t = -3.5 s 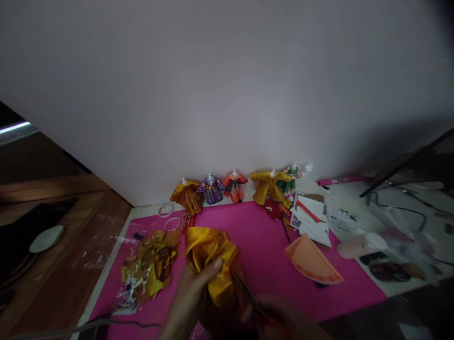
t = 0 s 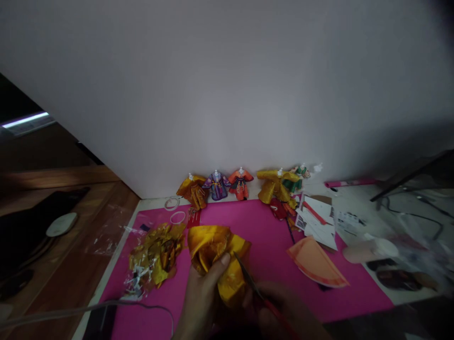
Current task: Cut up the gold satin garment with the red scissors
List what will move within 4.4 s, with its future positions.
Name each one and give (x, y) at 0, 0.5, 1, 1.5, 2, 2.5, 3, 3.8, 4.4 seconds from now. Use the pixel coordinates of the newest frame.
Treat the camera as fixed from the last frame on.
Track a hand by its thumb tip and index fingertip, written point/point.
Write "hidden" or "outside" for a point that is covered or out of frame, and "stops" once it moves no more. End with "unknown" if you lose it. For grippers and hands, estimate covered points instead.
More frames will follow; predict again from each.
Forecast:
left hand: (231, 251)/(227, 248) (231, 253)/(225, 245) (231, 253)/(228, 246) (231, 254)/(230, 254) (236, 257)/(231, 244) (240, 258)/(236, 246) (235, 258)/(232, 246) (233, 258)/(231, 248) (232, 257)/(232, 251)
right hand: (251, 318)/(242, 315) (256, 318)/(245, 317) (258, 319)/(248, 319) (258, 326)/(241, 321) (257, 320)/(236, 313) (255, 310)/(235, 302) unknown

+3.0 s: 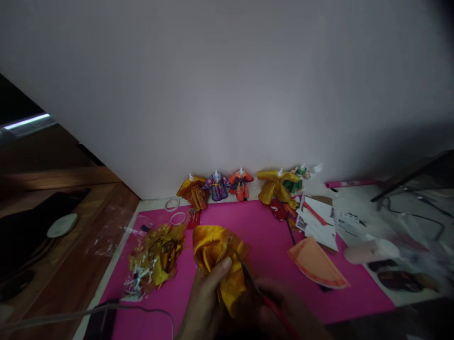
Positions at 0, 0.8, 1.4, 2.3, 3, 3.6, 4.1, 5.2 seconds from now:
gold satin garment: (223, 265) (223, 267) (223, 268) (223, 266) (241, 265) (255, 277) (256, 283) (245, 277)
red-handled scissors: (259, 292) (260, 294) (259, 294) (258, 292) (294, 272) (281, 277) (290, 268) (273, 260)
left hand: (235, 259)/(232, 247) (233, 258)/(231, 249) (233, 258)/(232, 252) (234, 256)/(232, 251) (257, 273)/(254, 261) (269, 299)/(273, 274) (254, 283)/(248, 276) (250, 266)/(250, 260)

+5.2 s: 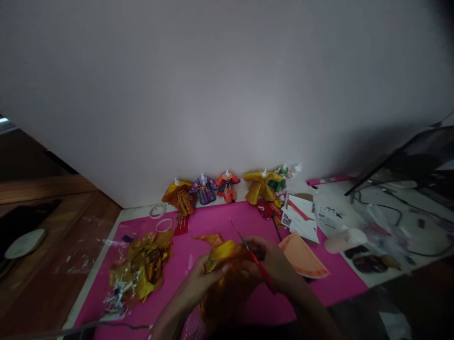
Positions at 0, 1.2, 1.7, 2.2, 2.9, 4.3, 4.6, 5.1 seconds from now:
gold satin garment: (227, 276) (209, 272) stops
red-handled scissors: (254, 257) (270, 267) (246, 295) (244, 286) stops
left hand: (232, 265)/(233, 260) (215, 255)/(212, 252) (215, 253)/(211, 248) (213, 248)/(207, 240) (213, 248)/(210, 246) (212, 247)/(210, 248) (212, 246)/(209, 250) (213, 247)/(210, 252)
right hand: (237, 269)/(234, 252) (260, 282)/(244, 267) (240, 310)/(227, 309) (232, 309)/(220, 303) (233, 320)/(221, 294) (231, 314)/(223, 296) stops

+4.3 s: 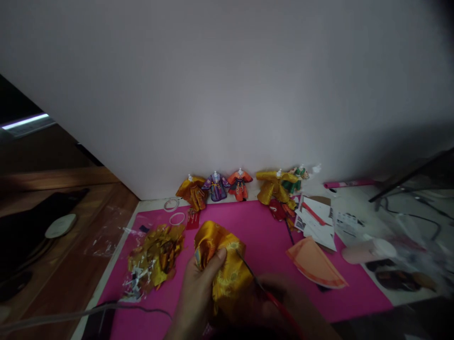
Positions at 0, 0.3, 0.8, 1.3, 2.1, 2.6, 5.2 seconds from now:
left hand: (231, 246)/(227, 247) (230, 245)/(226, 249) (231, 246)/(227, 251) (231, 247)/(226, 253) (234, 250)/(227, 249) (237, 253)/(234, 251) (236, 252)/(233, 254)
right hand: (249, 317)/(239, 296) (250, 316)/(239, 295) (251, 317)/(239, 298) (258, 322)/(238, 301) (255, 323)/(239, 303) (247, 301)/(239, 290) unknown

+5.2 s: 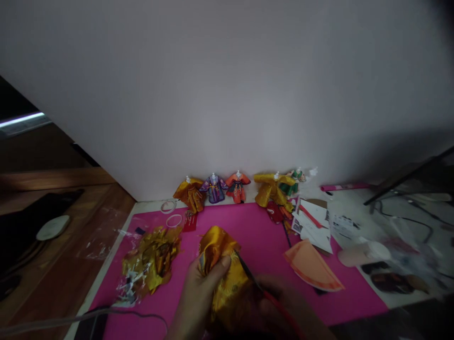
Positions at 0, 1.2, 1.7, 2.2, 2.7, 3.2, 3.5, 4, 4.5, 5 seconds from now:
gold satin garment: (226, 274) (223, 274) (229, 281) (231, 280) (229, 280) (228, 280) (228, 281) (227, 281) (224, 277) (243, 274)
red-handled scissors: hidden (259, 292) (261, 290) (261, 287) (259, 285) (260, 287) (261, 288) (260, 288) (262, 268) (263, 253)
left hand: (234, 254)/(230, 257) (232, 254)/(226, 255) (239, 262)/(235, 267) (239, 261)/(237, 265) (236, 258)/(235, 259) (234, 257)/(235, 253) (233, 259)/(233, 250) (234, 259)/(233, 256) (234, 257)/(229, 264) (260, 278)/(259, 263)

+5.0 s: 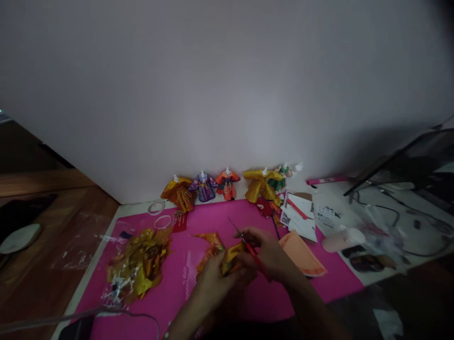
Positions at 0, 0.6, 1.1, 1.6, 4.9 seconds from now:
gold satin garment: (231, 269) (228, 284) (231, 279) (234, 273) (226, 257)
red-handled scissors: (250, 247) (263, 249) (275, 249) (276, 244) hidden
left hand: (247, 271)/(246, 257) (231, 265)/(243, 262) (226, 264)/(225, 260) (221, 266)/(215, 271) (234, 241)/(232, 239)
right hand: (239, 258)/(232, 242) (255, 257)/(242, 244) (262, 255)/(253, 239) (268, 251)/(259, 234) unknown

